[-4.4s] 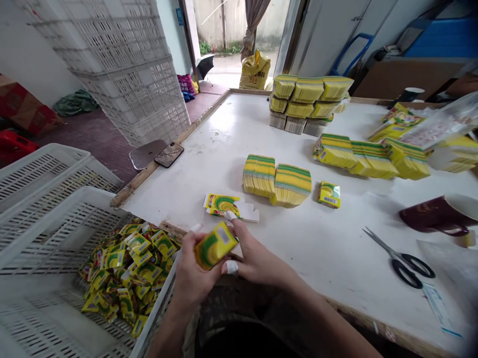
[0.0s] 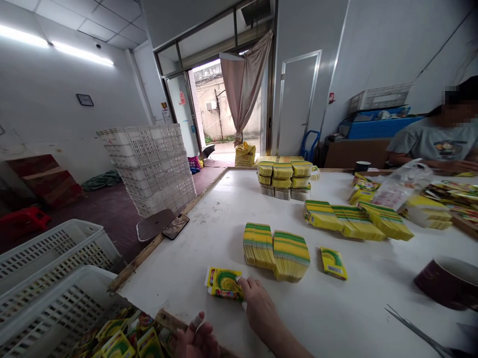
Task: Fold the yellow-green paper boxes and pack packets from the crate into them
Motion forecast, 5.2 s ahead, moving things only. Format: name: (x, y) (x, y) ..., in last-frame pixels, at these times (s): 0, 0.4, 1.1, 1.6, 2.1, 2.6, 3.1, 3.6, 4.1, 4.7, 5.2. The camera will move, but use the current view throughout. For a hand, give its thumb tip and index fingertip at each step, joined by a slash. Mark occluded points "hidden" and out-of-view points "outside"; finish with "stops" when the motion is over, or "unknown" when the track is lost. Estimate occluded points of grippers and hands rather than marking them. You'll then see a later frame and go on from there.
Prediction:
yellow-green paper box: (226, 283) (225, 283) hidden hidden (231, 340) (246, 357) (241, 346) (237, 344) (238, 337) hidden hidden
yellow-green paper box: hidden hidden (227, 284) (227, 284) (227, 284) (227, 284) (227, 284) (227, 284) (227, 284) (223, 283) (194, 343)
right hand: (255, 301)/(237, 284) (248, 310)/(238, 283) unknown

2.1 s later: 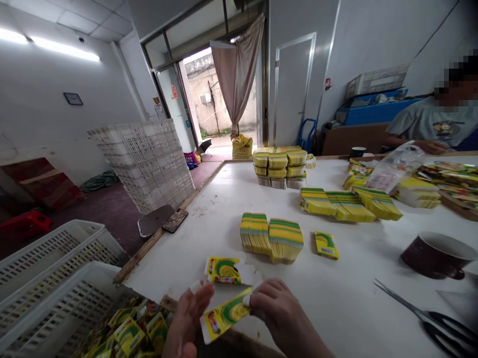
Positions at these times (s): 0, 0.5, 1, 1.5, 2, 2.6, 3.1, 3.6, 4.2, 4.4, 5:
yellow-green paper box: (228, 315) (242, 329) (238, 321) (234, 319) (235, 313) hidden hidden hidden hidden hidden hidden
yellow-green paper box: (226, 271) (226, 271) (226, 271) (226, 271) (226, 271) (221, 268) (194, 320) (219, 313) (238, 324) (242, 339) (231, 322)
right hand: (247, 306)/(242, 316) (245, 303)/(234, 292) (245, 324)/(228, 297) (247, 336)/(236, 324) (244, 330)/(236, 288) (237, 279)/(229, 268) (214, 348)/(212, 306) (239, 308)/(235, 311) (244, 310)/(244, 275) (237, 315)/(227, 295) (248, 333)/(232, 293)

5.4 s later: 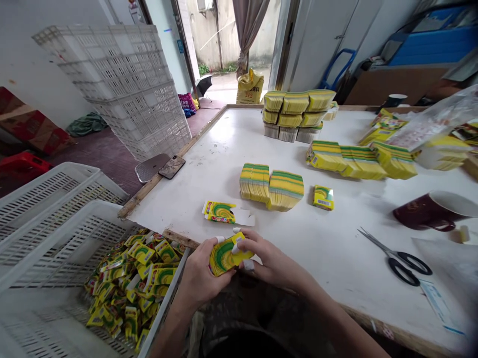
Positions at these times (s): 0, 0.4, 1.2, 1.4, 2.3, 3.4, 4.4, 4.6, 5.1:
yellow-green paper box: (229, 254) (128, 259) hidden hidden hidden hidden hidden hidden hidden
yellow-green paper box: (222, 212) (222, 212) (219, 212) (192, 254) (223, 240) (226, 238) (220, 260) (227, 255) (234, 261)
left hand: (232, 267)/(223, 241) (142, 265)/(168, 242) (192, 247)/(197, 237) (179, 249)/(194, 237) (216, 245)/(213, 235) (220, 244)/(220, 238) (209, 294)/(209, 226) (239, 270)/(221, 231) (238, 273)/(233, 244)
right hand: (240, 263)/(233, 251) (232, 225)/(231, 206) (236, 226)/(228, 207) (211, 274)/(209, 242) (234, 239)/(232, 241) (232, 247)/(231, 233) (249, 245)/(239, 249) (247, 242)/(245, 223) (233, 259)/(224, 239)

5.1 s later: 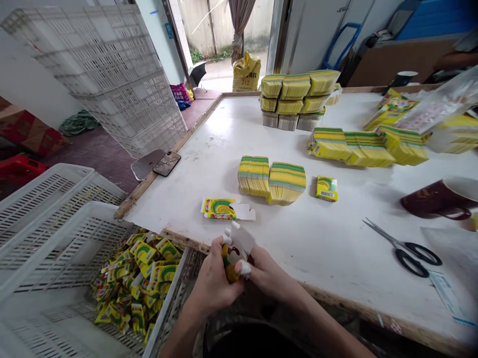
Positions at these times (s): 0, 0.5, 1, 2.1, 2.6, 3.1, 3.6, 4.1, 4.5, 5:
yellow-green paper box: (232, 263) (227, 253) (158, 251) hidden hidden hidden hidden hidden hidden hidden
yellow-green paper box: (221, 209) (221, 209) (221, 209) (198, 252) (224, 251) (235, 262) (231, 255) (229, 249) (151, 255) hidden
left hand: (238, 272)/(231, 244) (230, 265)/(220, 240) (170, 258)/(175, 239) (174, 251)/(201, 236) (194, 270)/(210, 227) (245, 267)/(227, 234) (239, 263)/(232, 235) (231, 261)/(222, 236) (170, 264)/(178, 238) (177, 245)/(188, 233)
right hand: (232, 260)/(222, 239) (243, 259)/(229, 251) (228, 241)/(229, 211) (214, 277)/(215, 250) (247, 245)/(237, 247) (242, 242)/(228, 229) (240, 261)/(224, 237) (242, 256)/(235, 249) (234, 226)/(236, 201) (231, 217)/(226, 204)

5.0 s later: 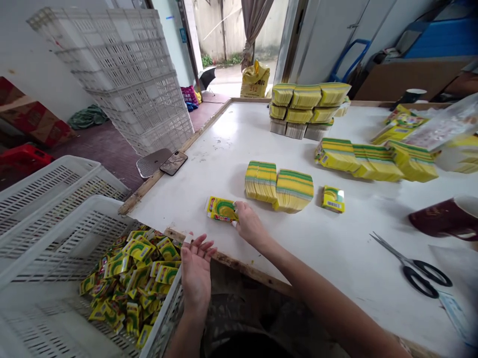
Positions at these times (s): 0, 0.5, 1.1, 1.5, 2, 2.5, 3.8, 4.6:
yellow-green paper box: (225, 209) (196, 254) (233, 259) (245, 268) (240, 256) (237, 257) hidden hidden
yellow-green paper box: hidden (226, 211) (226, 211) (226, 211) (226, 211) (226, 211) (209, 254) (238, 261)
left hand: (183, 245)/(193, 235) (172, 250)/(198, 241) (211, 282)/(215, 227) (251, 276)/(238, 240) (237, 269)/(232, 239) (237, 271)/(229, 242) (184, 254)/(204, 237) (246, 271)/(230, 236)
right hand: (236, 222)/(232, 208) (214, 288)/(215, 256) (254, 253)/(246, 261) (245, 248)/(239, 226) (247, 258)/(231, 240) (246, 268)/(242, 255) (222, 278)/(223, 255) (245, 249)/(246, 222)

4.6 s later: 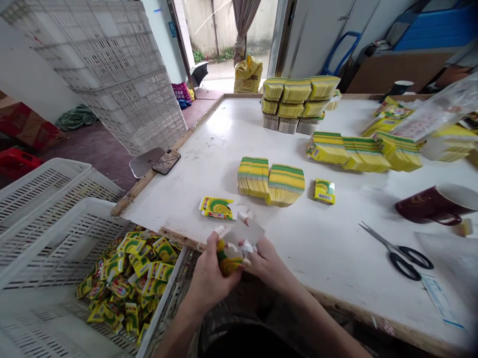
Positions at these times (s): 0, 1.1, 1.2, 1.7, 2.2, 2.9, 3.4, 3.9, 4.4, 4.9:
yellow-green paper box: (231, 257) (227, 252) (227, 251) (150, 252) hidden hidden hidden hidden hidden hidden
yellow-green paper box: (218, 208) (218, 208) (218, 208) (218, 208) (214, 211) (218, 248) (220, 255) (242, 261) (235, 259) (233, 258)
left hand: (240, 266)/(224, 233) (233, 265)/(222, 241) (232, 267)/(223, 242) (153, 263)/(172, 238) (173, 247)/(190, 237) (205, 249)/(200, 236) (220, 277)/(206, 224) (248, 270)/(235, 235) (240, 267)/(231, 237) (236, 272)/(228, 241)
right hand: (237, 244)/(238, 218) (249, 260)/(228, 242) (248, 260)/(229, 252) (229, 235)/(228, 213) (231, 224)/(225, 210) (222, 256)/(228, 249) (245, 249)/(237, 256) (243, 244)/(232, 232) (243, 267)/(229, 237) (247, 266)/(233, 255)

